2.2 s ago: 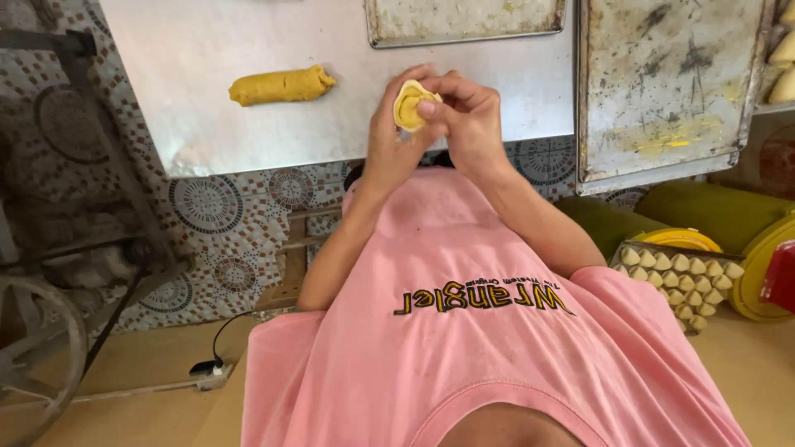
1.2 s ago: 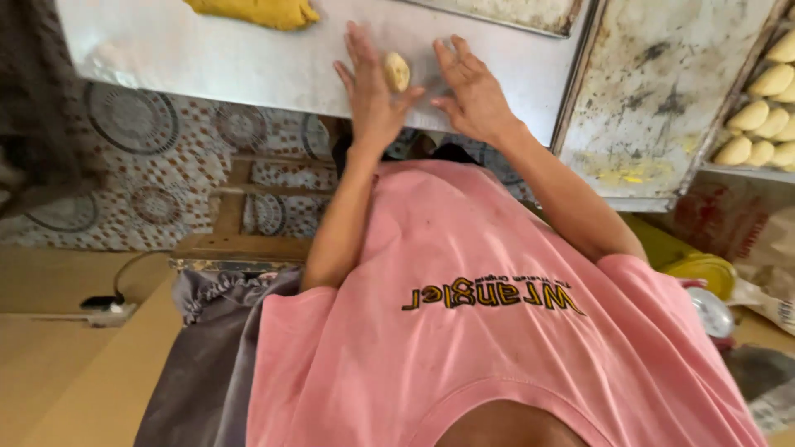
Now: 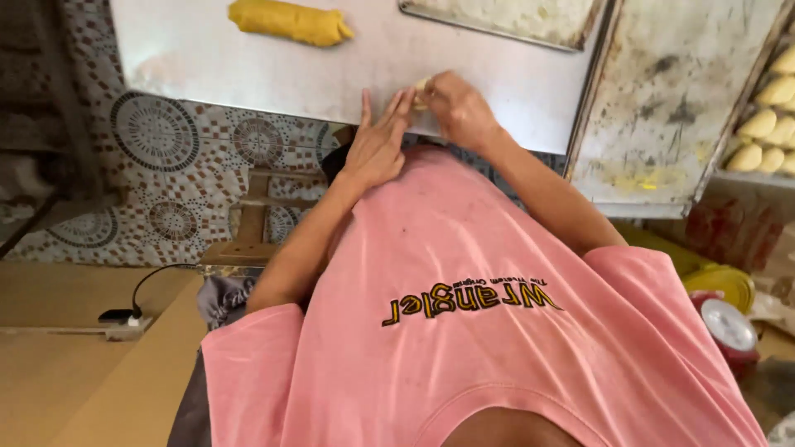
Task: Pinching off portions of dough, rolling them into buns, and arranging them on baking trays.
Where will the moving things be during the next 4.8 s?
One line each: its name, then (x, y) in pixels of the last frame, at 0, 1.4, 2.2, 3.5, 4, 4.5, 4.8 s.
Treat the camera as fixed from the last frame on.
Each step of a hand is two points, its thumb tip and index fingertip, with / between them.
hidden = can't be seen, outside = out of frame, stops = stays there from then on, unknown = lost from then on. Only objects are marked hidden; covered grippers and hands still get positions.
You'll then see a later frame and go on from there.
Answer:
yellow filling log: (289, 21) (304, 15) outside stops
pale dough bun: (421, 94) hidden outside stops
pale dough bun: hidden hidden hidden outside outside (378, 43) (393, 49)
yellow filling ball: hidden hidden outside (560, 87) (539, 3) (416, 70) (427, 51)
left hand: (391, 148)/(411, 98) (355, 33)/(350, 2) outside outside outside (382, 41)/(379, 48) (388, 49)/(390, 51)

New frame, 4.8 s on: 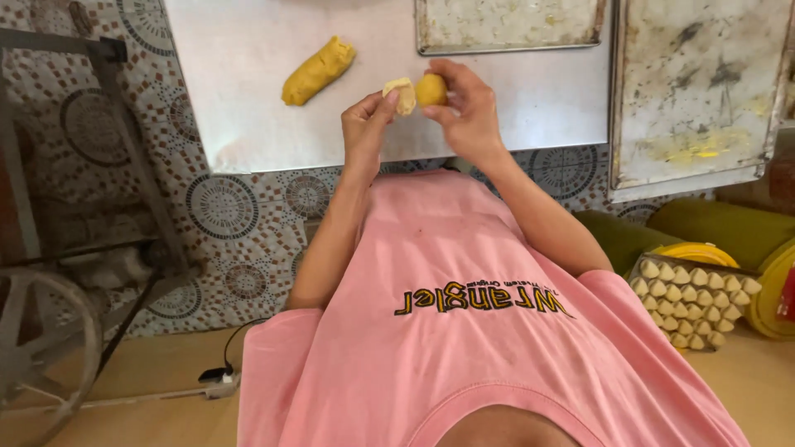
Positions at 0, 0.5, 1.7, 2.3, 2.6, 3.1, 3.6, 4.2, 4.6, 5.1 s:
pale dough bun: (400, 96) (440, 95) (393, 90) (412, 97) (402, 98) (394, 103) (386, 107) (388, 111) (398, 124) outside
yellow filling ball: (430, 91) (442, 107) hidden hidden hidden hidden hidden hidden hidden hidden
left hand: (395, 97)/(398, 98) (432, 99)/(426, 91) (392, 64)/(403, 60) (426, 85)/(424, 70) (421, 128)/(375, 89) (309, 120)/(274, 83) (278, 143)/(268, 118) (266, 150)/(263, 132) (343, 81)/(310, 31) (353, 46)/(308, 24)
right hand: (422, 109)/(430, 74) (436, 102)/(440, 80) (397, 113)/(393, 81) (427, 119)/(427, 106) (421, 129)/(415, 81) (334, 87)/(351, 48) (378, 85)/(368, 54) (375, 152)/(393, 107) (401, 129)/(409, 117) outside

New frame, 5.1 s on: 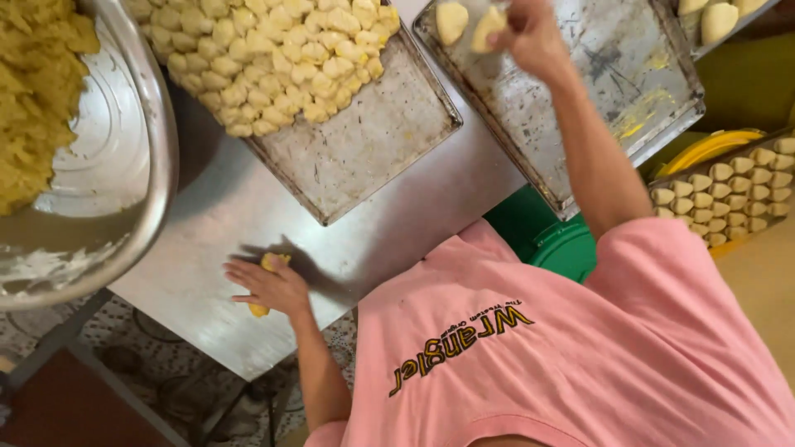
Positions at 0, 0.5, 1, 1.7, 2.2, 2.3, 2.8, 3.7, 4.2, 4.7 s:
yellow filling log: (267, 283) (277, 280) (268, 285) (228, 273) stops
pale dough bun: hidden hidden hidden hidden hidden hidden hidden (318, 313) (320, 294) (331, 314)
yellow filling ball: hidden hidden hidden hidden hidden hidden (476, 195) (353, 302) (333, 292) (341, 322)
left hand: (270, 257)/(229, 262) (307, 260)/(263, 256) (289, 286)/(272, 283) (236, 264)/(249, 217) (263, 265)/(288, 232) (273, 239)/(297, 205) (318, 103)/(305, 108) (321, 314)/(315, 318) (311, 294)/(321, 297) (327, 317)/(325, 314)

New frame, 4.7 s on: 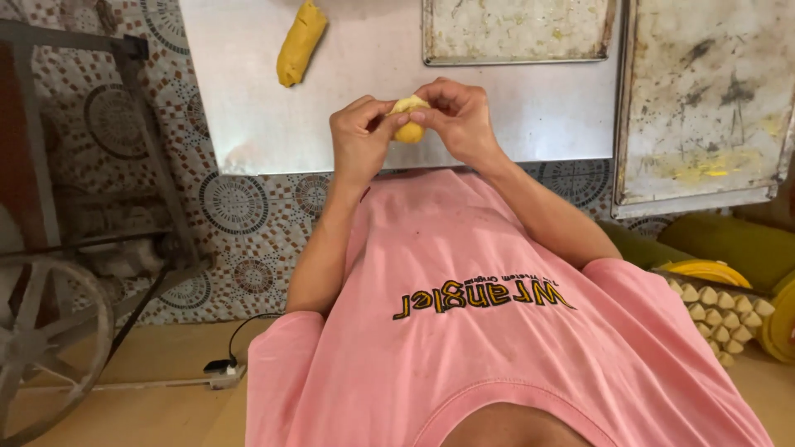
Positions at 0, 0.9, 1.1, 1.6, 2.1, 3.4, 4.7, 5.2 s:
yellow filling log: (301, 43) (301, 43) (301, 43) (301, 43) (301, 43) (301, 43) (303, 74) (323, 92)
pale dough bun: (409, 112) (393, 80) (402, 89) (388, 128) (381, 101) (375, 86) outside hidden
yellow filling ball: (409, 129) (398, 91) hidden hidden hidden hidden hidden hidden
left hand: (405, 110)/(401, 108) (373, 52)/(405, 51) (392, 66)/(410, 59) (427, 143)/(407, 59) (406, 123)/(357, 77) (364, 137)/(372, 95) (324, 17)/outside (352, 87)/(343, 62)
right hand: (409, 115)/(410, 101) (387, 107)/(393, 70) (412, 112)/(404, 82) (398, 127)/(406, 113) (416, 128)/(413, 78) (366, 101)/(373, 102) (680, 9)/outside unknown

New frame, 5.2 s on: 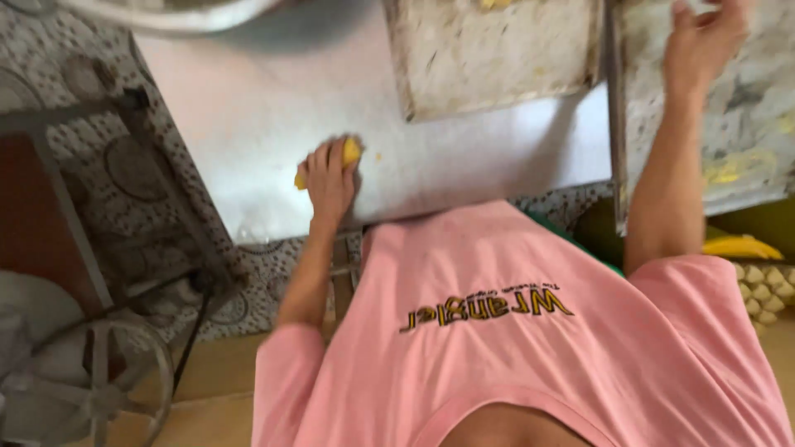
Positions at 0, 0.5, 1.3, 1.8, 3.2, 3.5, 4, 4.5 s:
yellow filling log: (328, 164) (344, 181) (305, 132) (305, 132) (326, 132) (355, 173) (355, 145) (334, 118)
yellow filling ball: hidden hidden (369, 163) hidden (479, 154) (392, 180) (462, 141) hidden
left hand: (356, 161)/(343, 138) (355, 202)/(351, 190) (321, 145)/(325, 120) (404, 99)/(433, 60) (346, 130)/(328, 105) (378, 177)/(360, 152) (374, 152)/(363, 134) (542, 34)/outside

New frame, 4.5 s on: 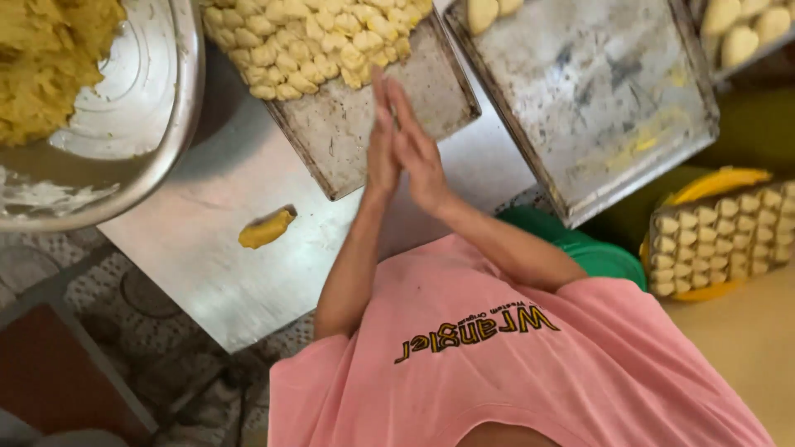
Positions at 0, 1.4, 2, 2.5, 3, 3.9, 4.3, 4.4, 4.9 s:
pale dough bun: hidden (329, 266) (391, 261) (365, 244) (357, 250) (355, 265) (342, 288) (335, 293) (349, 311)
yellow filling ball: hidden (362, 256) (380, 247) (395, 238) (370, 266) (358, 270) (338, 289) (339, 293) hidden
left hand: (388, 113)/(377, 80) (332, 274)/(322, 257) (395, 248)/(394, 238) (366, 242)/(366, 247) (362, 246)/(361, 233) (351, 269)/(346, 247) (351, 311)/(335, 264) (312, 287)/(335, 263) (382, 312)/(331, 268)
right hand: (389, 131)/(397, 79) (335, 262)/(337, 256) (409, 273)/(401, 273) (371, 254)/(371, 236) (368, 270)/(365, 256) (349, 278)/(351, 261) (350, 281)/(347, 266) (346, 303)/(333, 281) (343, 305)/(348, 297)

